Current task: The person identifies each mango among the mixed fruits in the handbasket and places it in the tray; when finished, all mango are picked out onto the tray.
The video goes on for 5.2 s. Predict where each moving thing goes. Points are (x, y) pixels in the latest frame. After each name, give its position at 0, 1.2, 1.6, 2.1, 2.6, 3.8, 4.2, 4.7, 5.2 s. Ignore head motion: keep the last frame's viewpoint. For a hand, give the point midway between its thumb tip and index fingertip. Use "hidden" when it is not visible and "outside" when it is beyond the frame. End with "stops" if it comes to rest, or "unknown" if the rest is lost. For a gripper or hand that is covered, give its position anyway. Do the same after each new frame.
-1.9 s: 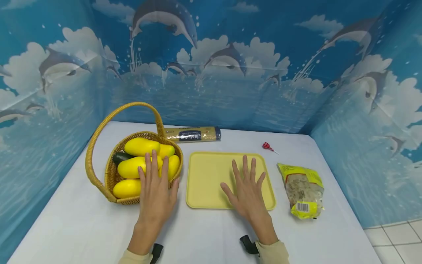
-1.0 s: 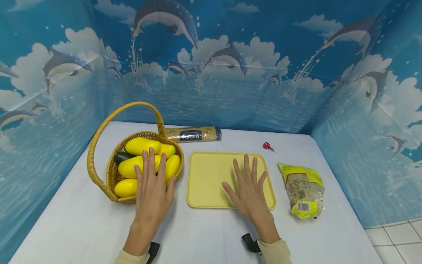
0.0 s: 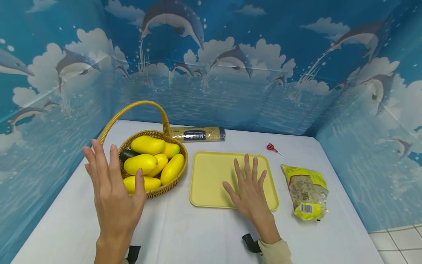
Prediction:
yellow mango: (140, 164) (140, 164) (140, 164) (140, 164) (140, 164) (140, 164) (140, 164) (155, 159) (189, 148)
left hand: (133, 159) (112, 174) (113, 176) (117, 181) (119, 180) stops

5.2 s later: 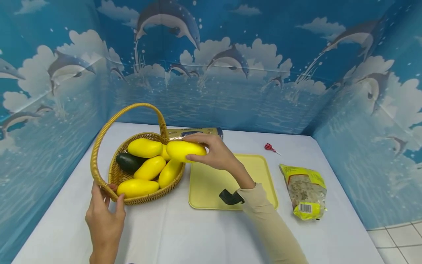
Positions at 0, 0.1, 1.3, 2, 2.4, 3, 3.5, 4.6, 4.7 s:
yellow mango: (186, 151) (191, 150) (207, 158) (206, 158) (206, 158) (206, 163) stops
right hand: (192, 148) (197, 147) (213, 155) (213, 154) (213, 153) (200, 140) (162, 144) (145, 151) (146, 150)

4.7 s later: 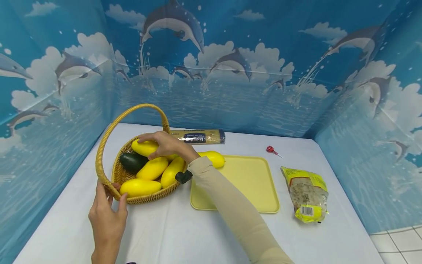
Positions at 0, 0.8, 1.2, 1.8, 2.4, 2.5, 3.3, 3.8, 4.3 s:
yellow mango: (146, 147) (147, 147) (153, 146) (172, 155) (199, 157) (203, 159) (208, 170) stops
right hand: (150, 150) (151, 146) (158, 145) (180, 153) (206, 158) (210, 159) (214, 171) stops

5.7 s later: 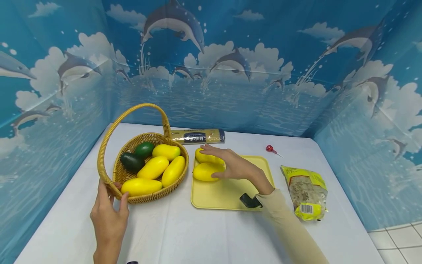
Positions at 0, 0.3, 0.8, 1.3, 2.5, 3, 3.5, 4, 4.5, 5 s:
yellow mango: (141, 186) (141, 186) (141, 186) (141, 186) (141, 186) (141, 188) (141, 186) (143, 175) (160, 173) (187, 180)
right hand: (212, 165) (204, 161) (179, 162) (154, 165) (137, 181) (138, 186) (138, 182) (142, 170) (161, 168) (188, 176)

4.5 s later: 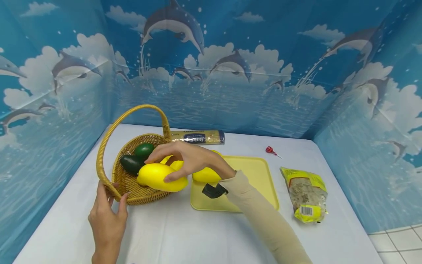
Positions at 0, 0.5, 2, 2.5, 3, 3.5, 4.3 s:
yellow mango: (162, 177) (189, 185) (208, 195) (207, 192) (207, 194) (207, 195) (207, 198)
right hand: (162, 172) (190, 181) (206, 196) (205, 193) (206, 196) (206, 198) (205, 199)

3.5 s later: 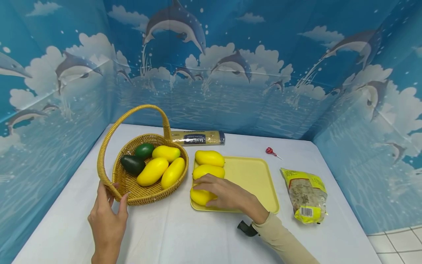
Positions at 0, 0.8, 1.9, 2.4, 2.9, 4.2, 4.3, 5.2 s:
yellow mango: (152, 172) (152, 172) (152, 172) (152, 172) (153, 172) (147, 177) (146, 176) (175, 158)
right hand: (206, 198) (205, 200) (165, 161) (152, 158) (157, 164) (155, 174) (154, 172) (187, 155)

